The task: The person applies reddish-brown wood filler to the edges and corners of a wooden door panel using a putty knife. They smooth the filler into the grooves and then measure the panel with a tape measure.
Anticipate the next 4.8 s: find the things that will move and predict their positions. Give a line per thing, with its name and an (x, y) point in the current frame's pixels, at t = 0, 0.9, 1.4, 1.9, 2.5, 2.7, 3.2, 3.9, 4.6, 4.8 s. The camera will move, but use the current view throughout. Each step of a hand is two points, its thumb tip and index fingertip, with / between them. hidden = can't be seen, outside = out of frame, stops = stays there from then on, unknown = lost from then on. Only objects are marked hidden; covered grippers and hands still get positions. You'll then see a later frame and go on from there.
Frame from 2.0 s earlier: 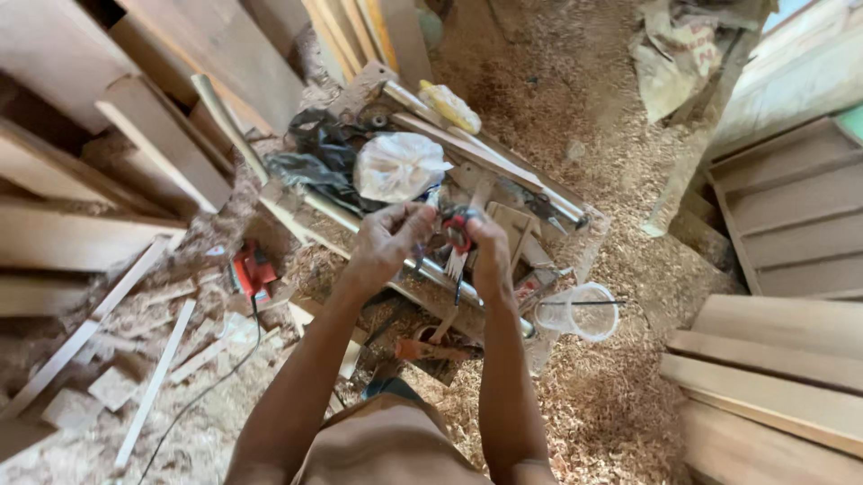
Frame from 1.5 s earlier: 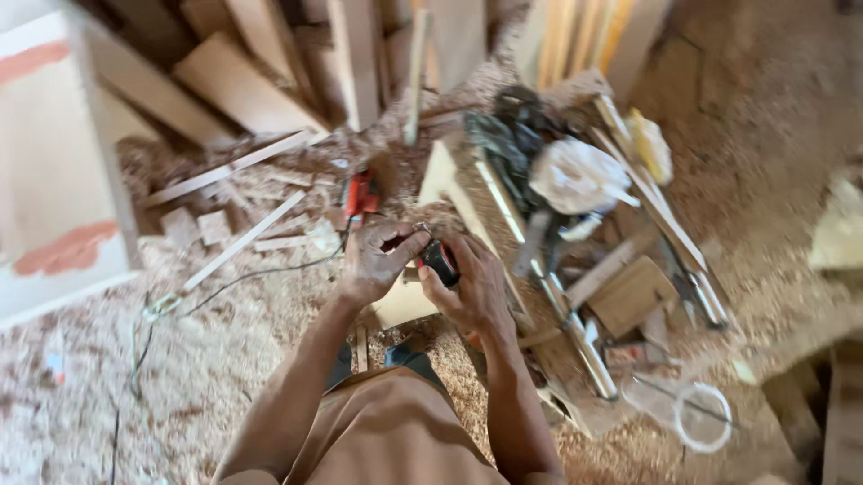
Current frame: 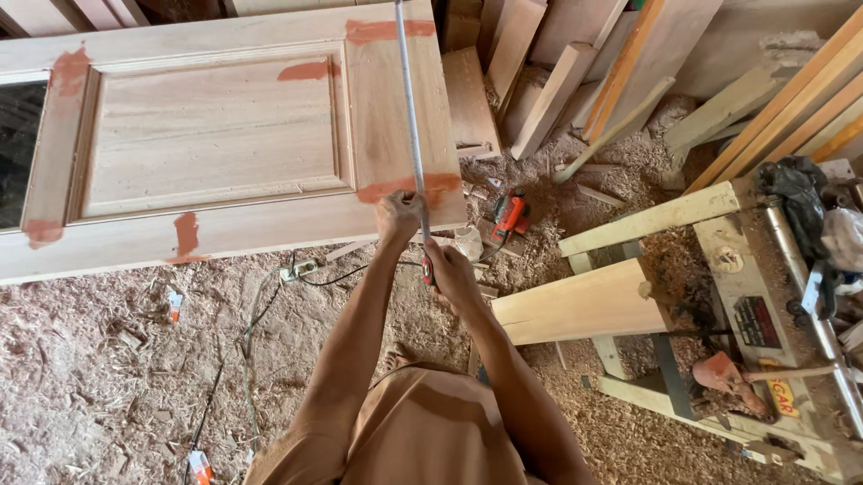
red and black tape measure: (430, 268) (437, 265) (441, 294) (437, 307) (435, 306) (435, 305) (367, 288) (263, 312) (261, 300) (257, 299)
left hand: (419, 195)/(419, 204) (424, 200)/(421, 206) (431, 242)/(437, 246) (432, 249)/(437, 246) (435, 252)/(441, 246) (437, 265)/(449, 267) (362, 253)/(375, 256) (251, 277)/(265, 273) (246, 264)/(260, 265) (246, 270)/(258, 268)
right hand: (430, 241)/(430, 267) (447, 237)/(434, 257) (426, 285)/(441, 291) (418, 298)/(444, 284) (415, 299)/(443, 278) (415, 301)/(442, 277) (427, 298)/(439, 277) (419, 307)/(424, 292) stops

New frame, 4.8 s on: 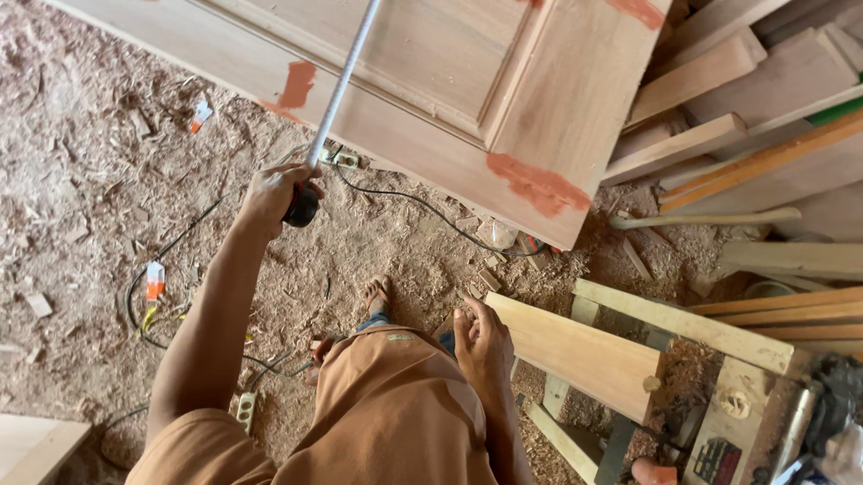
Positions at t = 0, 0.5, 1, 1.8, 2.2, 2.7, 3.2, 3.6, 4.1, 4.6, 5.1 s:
red and black tape measure: (301, 205) (291, 215) (286, 219) (308, 213) (354, 306) (522, 397) (663, 460) (679, 468) (700, 481) (700, 476) outside
left hand: (306, 169)/(317, 173) (296, 180)/(307, 186) (295, 185)/(304, 191) (306, 186)/(318, 182) (372, 281)/(384, 279) (523, 402)/(555, 392) (557, 420)/(545, 386) (571, 436)/(563, 403) (656, 431)/(635, 414) (700, 433)/(668, 400) (569, 438)/(562, 397)
right hand: (456, 315)/(464, 300) (471, 336)/(479, 326) (484, 332)/(492, 321) (462, 334)/(469, 324) (474, 338)/(481, 325) (535, 378)/(520, 356) (683, 465)/(671, 439) (697, 476)/(709, 449) (692, 483)/(732, 465) (692, 475)/(737, 465) outside

